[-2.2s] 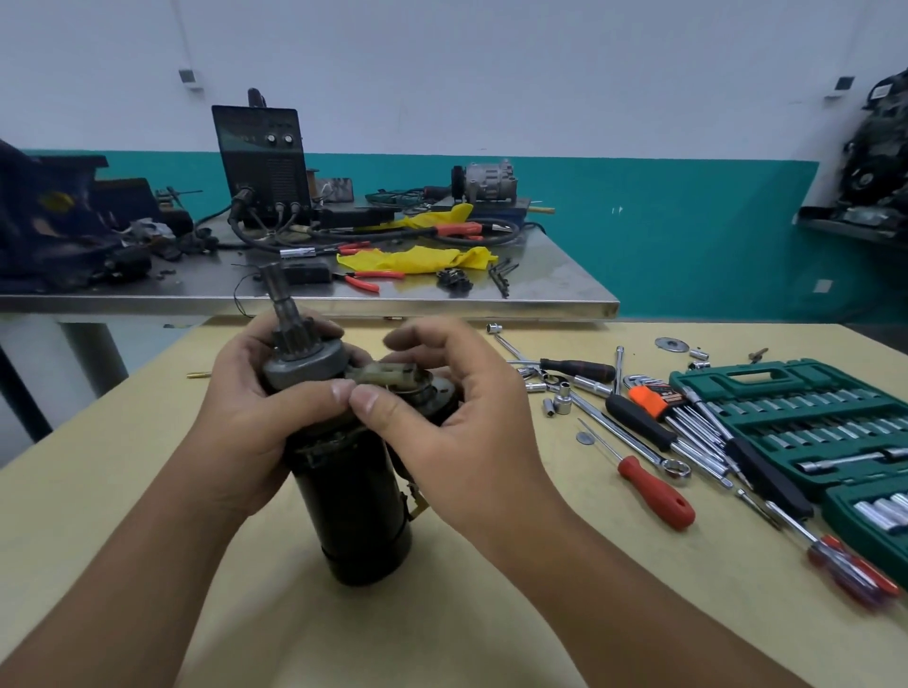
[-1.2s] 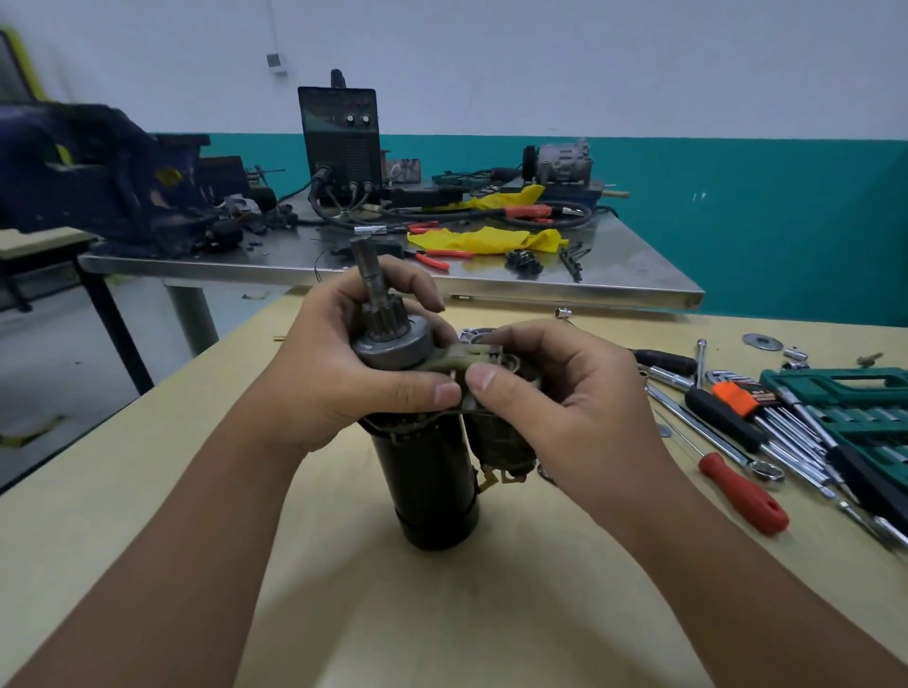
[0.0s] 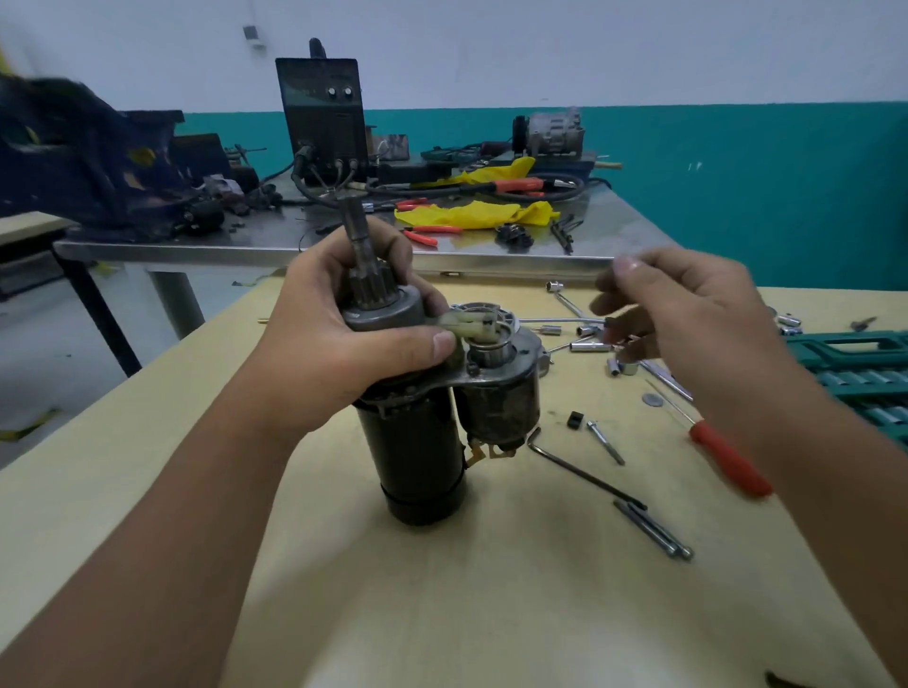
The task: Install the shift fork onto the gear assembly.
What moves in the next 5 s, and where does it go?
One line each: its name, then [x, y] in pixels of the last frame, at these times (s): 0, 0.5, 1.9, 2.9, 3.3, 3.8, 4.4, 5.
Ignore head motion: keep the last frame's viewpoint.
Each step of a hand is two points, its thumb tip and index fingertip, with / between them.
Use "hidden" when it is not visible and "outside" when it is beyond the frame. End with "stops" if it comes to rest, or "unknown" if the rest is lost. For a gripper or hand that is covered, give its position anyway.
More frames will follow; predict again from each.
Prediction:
black cylindrical starter motor body: [414, 451] [419, 432] [432, 475] [406, 501] [381, 567] [400, 503] [471, 410] [486, 413]
pinion gear assembly with solenoid: [382, 306] [369, 290] [521, 333] [483, 340] [419, 365] [489, 412] [582, 334] [561, 337]
beige plastic shift fork: [468, 325] [443, 293] [536, 374] [518, 382] [491, 390] [526, 466] [598, 393] [584, 387]
dark L-shaped hex key: [582, 474] [582, 474] [680, 349] hidden hidden hidden hidden hidden
short silver bolt: [606, 443] [605, 437] hidden hidden [657, 442] hidden hidden hidden
left hand: [447, 334]/[411, 266] [436, 310]/[384, 256] [523, 415]/[527, 312] [477, 431]/[470, 308] [445, 479]/[389, 315] [455, 545]/[443, 456] [498, 479]/[513, 422] [526, 474]/[530, 401]
right hand: [619, 257]/[596, 289] [597, 432]/[603, 434] [637, 372]/[633, 345] [524, 503]/[522, 328] [460, 475]/[452, 335] [449, 532]/[442, 408] [523, 432]/[529, 357] [514, 437]/[511, 372]

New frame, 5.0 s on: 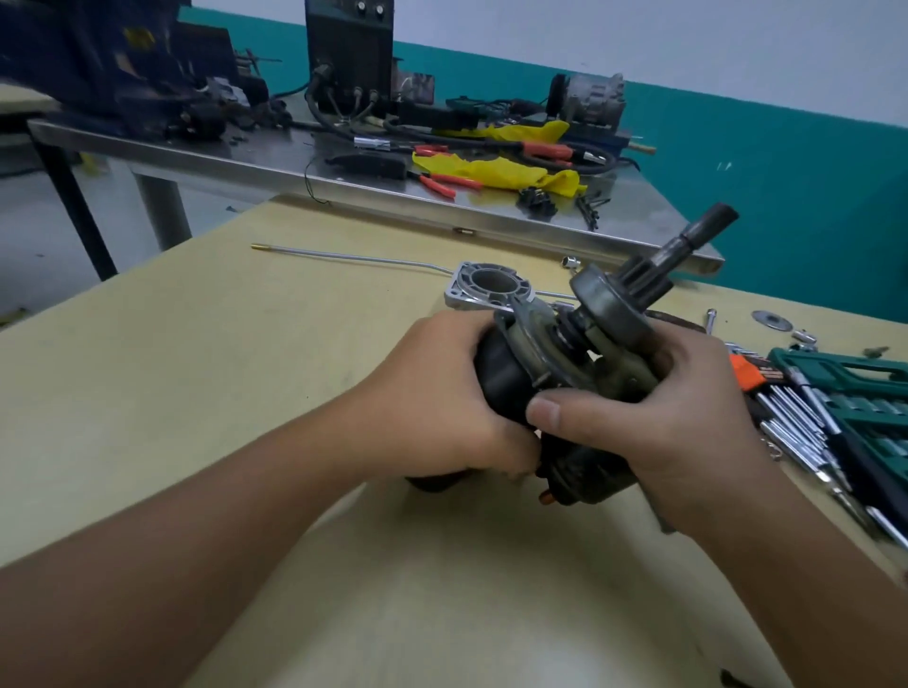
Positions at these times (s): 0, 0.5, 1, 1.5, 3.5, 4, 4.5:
black cylindrical starter motor body: [497, 380] [502, 374] [522, 391] [517, 377] [516, 407] [520, 413] [509, 400]
pinion gear assembly with solenoid: [611, 306] [622, 299] [652, 335] [670, 342] [709, 360] [683, 359] [655, 358]
beige plastic shift fork: [629, 367] [639, 357] [647, 380] [646, 380] [681, 398] hidden hidden
left hand: [533, 453]/[545, 376] [536, 450]/[556, 372] [578, 456]/[572, 362] [562, 444]/[539, 369] [556, 465]/[571, 367] [557, 477]/[576, 389] [546, 483]/[577, 403]
right hand: [536, 411]/[542, 339] [557, 403]/[551, 323] [574, 441]/[561, 345] [562, 411]/[584, 334] [593, 453]/[608, 320] unknown

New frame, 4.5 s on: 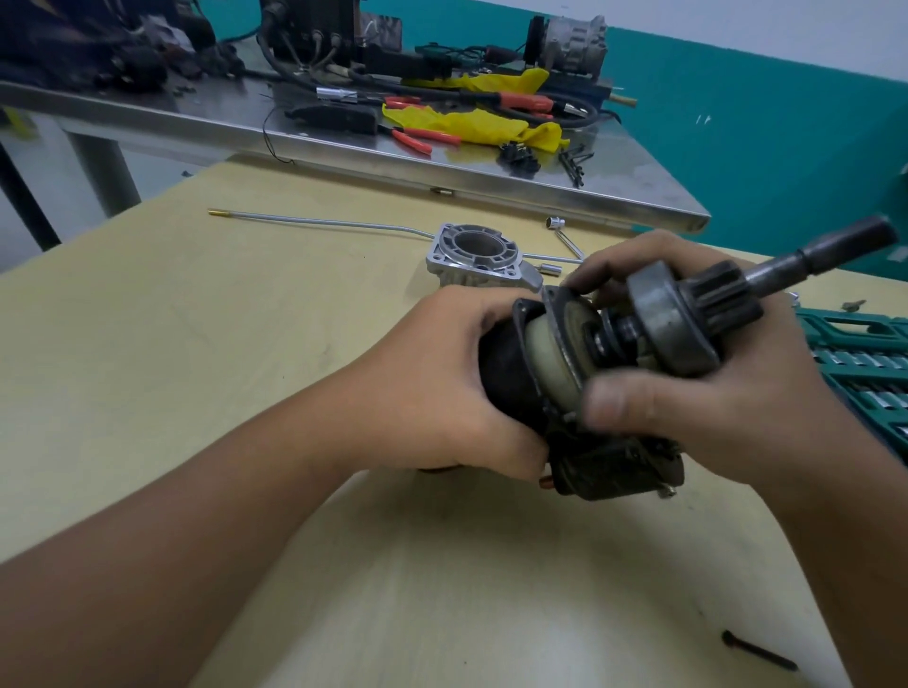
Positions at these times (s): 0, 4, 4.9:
black cylindrical starter motor body: [504, 372] [417, 379] [417, 379]
pinion gear assembly with solenoid: [672, 321] [440, 196] [397, 200]
left hand: [546, 457]/[578, 372] [398, 257]/[467, 249] [369, 249]/[423, 207]
right hand: [569, 399]/[569, 279] [428, 297]/[399, 209] [462, 277]/[482, 246]

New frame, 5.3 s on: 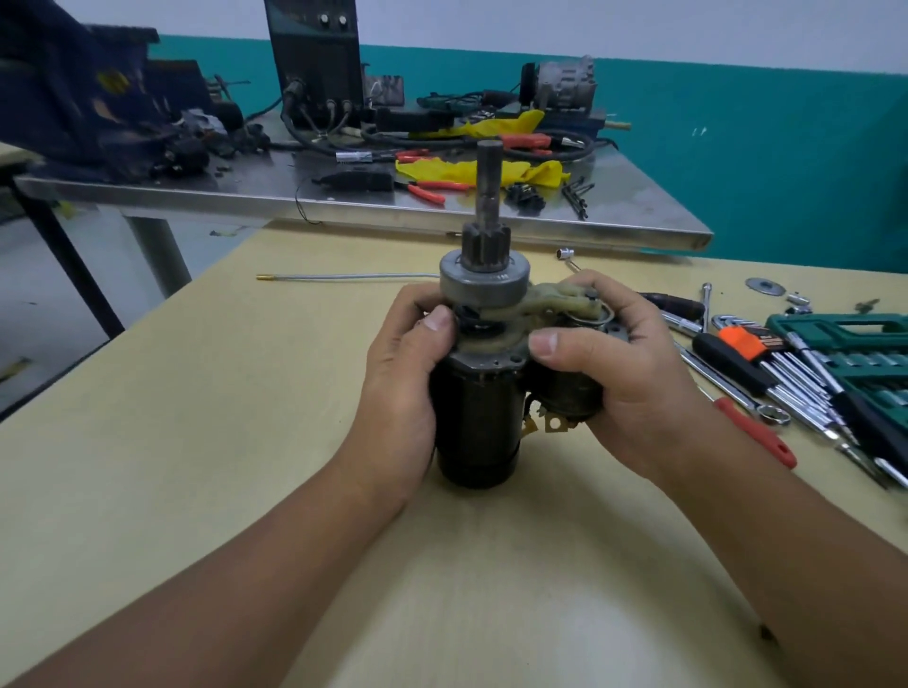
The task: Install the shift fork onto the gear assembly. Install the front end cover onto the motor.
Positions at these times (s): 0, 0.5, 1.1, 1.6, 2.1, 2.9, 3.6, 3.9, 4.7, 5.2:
black cylindrical starter motor body: [478, 426] [492, 426] [544, 433] [448, 394] [415, 350] [382, 349] [454, 409] [486, 416] [475, 414] [470, 415]
pinion gear assembly with solenoid: [484, 278] [494, 282] [591, 298] [469, 261] [463, 303] [450, 283] [483, 288] [537, 292] [523, 274] [522, 263]
beige plastic shift fork: [550, 301] [567, 302] [652, 337] [521, 294] [485, 343] [476, 325] [545, 324] [593, 337] hidden hidden
silver aluminum front end cover: hidden hidden [538, 308] [538, 308] [538, 308] [495, 298] [681, 218] [680, 133] [542, 272] [534, 294]
black bolt: [768, 633] [814, 645] [865, 658] [771, 560] [703, 488] stops
left hand: [446, 314]/[475, 301] [452, 320]/[483, 280] [519, 322]/[572, 315] [410, 285]/[456, 281] [404, 295]/[427, 272] [397, 266]/[392, 309] [422, 297]/[487, 308] [480, 298]/[521, 323] [458, 299]/[514, 304] [456, 301]/[505, 302]
right hand: [530, 354]/[540, 322] [542, 355]/[553, 318] [776, 654]/[739, 562] [695, 518]/[705, 505] [599, 414]/[618, 428] [467, 323]/[481, 267] [763, 153]/[641, 132] [703, 102]/[661, 56] [525, 318]/[497, 128] [584, 378]/[566, 206]

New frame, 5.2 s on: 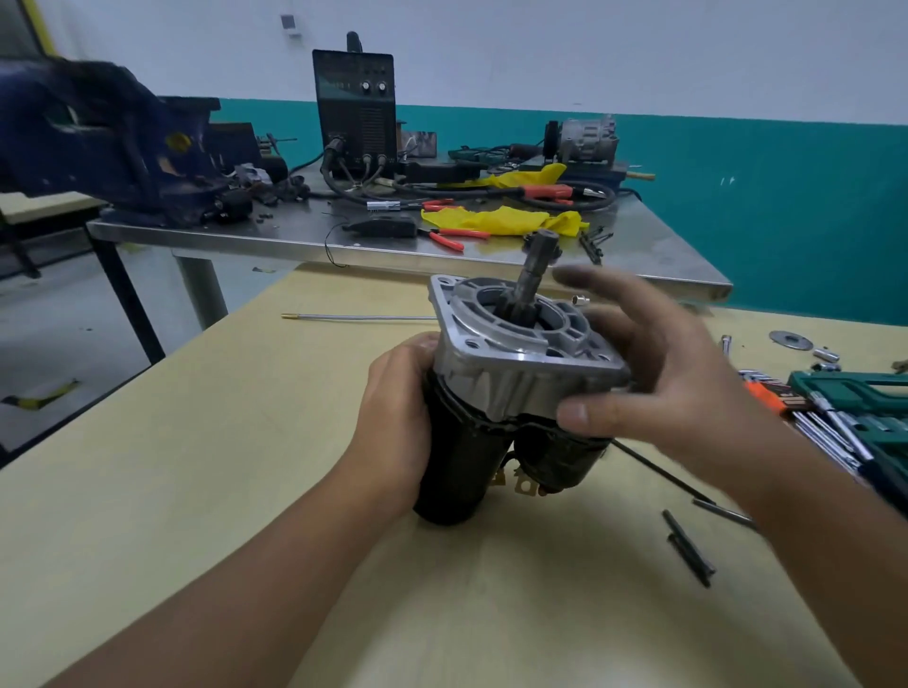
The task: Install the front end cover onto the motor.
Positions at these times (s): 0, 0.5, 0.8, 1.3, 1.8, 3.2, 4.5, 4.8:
black cylindrical starter motor body: [460, 465] [435, 466] [425, 463] [414, 450] [419, 456] [394, 436] [398, 448] [399, 446]
pinion gear assembly with solenoid: [515, 318] [465, 308] [467, 312] [399, 291] [399, 289] [355, 283] [370, 291] [370, 289]
silver aluminum front end cover: [522, 349] [473, 344] [467, 347] [409, 328] [415, 331] [384, 320] [407, 328] [401, 329]
left hand: [450, 352]/[499, 354] [408, 328]/[474, 323] [393, 329]/[455, 300] [405, 357]/[428, 315] [410, 388]/[444, 320] [394, 372]/[407, 307] [342, 296]/[403, 301] [336, 291]/[407, 288]
right hand: [566, 436]/[556, 266] [464, 445]/[530, 295] [459, 442]/[525, 301] [450, 440]/[474, 377] [445, 441]/[472, 385] [423, 361]/[440, 326] [469, 369]/[467, 331] [459, 288]/[432, 296]

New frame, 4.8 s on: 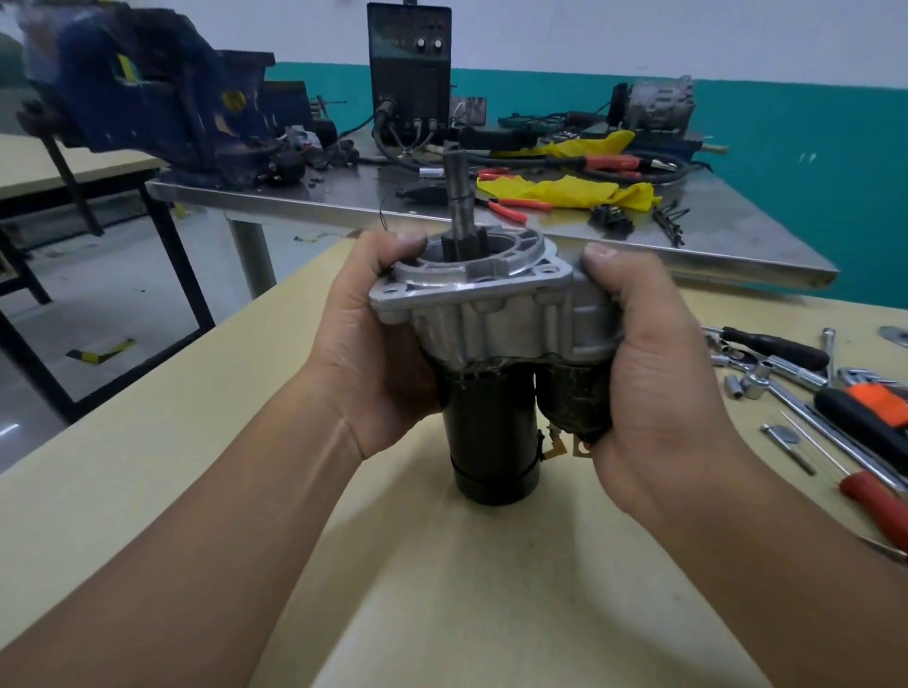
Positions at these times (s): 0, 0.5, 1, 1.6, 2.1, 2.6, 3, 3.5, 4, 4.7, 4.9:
black cylindrical starter motor body: [491, 433] [502, 434] [542, 447] [560, 459] [616, 478] [671, 478] [680, 488] [680, 486] [706, 502] [669, 473] [665, 481]
pinion gear assembly with solenoid: [465, 252] [507, 259] [527, 259] [570, 277] [641, 317] [745, 362] [748, 375] [782, 386] stops
silver aluminum front end cover: [492, 301] [523, 303] [536, 308] [578, 331] [643, 356] [732, 397] [732, 404] [763, 414] [763, 415] [749, 397] [748, 400]
long silver bolt: [806, 559] [806, 559] [806, 559] [806, 559] [776, 506] [828, 457] [842, 382] outside [802, 455] [842, 459] [822, 436]
left hand: [433, 253]/[501, 254] [414, 207]/[512, 241] [512, 273]/[514, 268] [569, 295]/[567, 272] [611, 347]/[658, 298] [762, 411]/[716, 337] [765, 414]/[719, 344] [844, 438]/[744, 342] [837, 437]/[747, 350] [838, 403]/[729, 345] [841, 426]/[718, 340]
right hand: [580, 254]/[532, 264] [622, 282]/[590, 300] [653, 290]/[596, 311] [789, 519]/[823, 516] [766, 521]/[761, 518] [798, 451]/[783, 464] [851, 396]/[835, 371] outside [837, 472]/[864, 471] [834, 471]/[894, 442] [835, 443]/[848, 431]

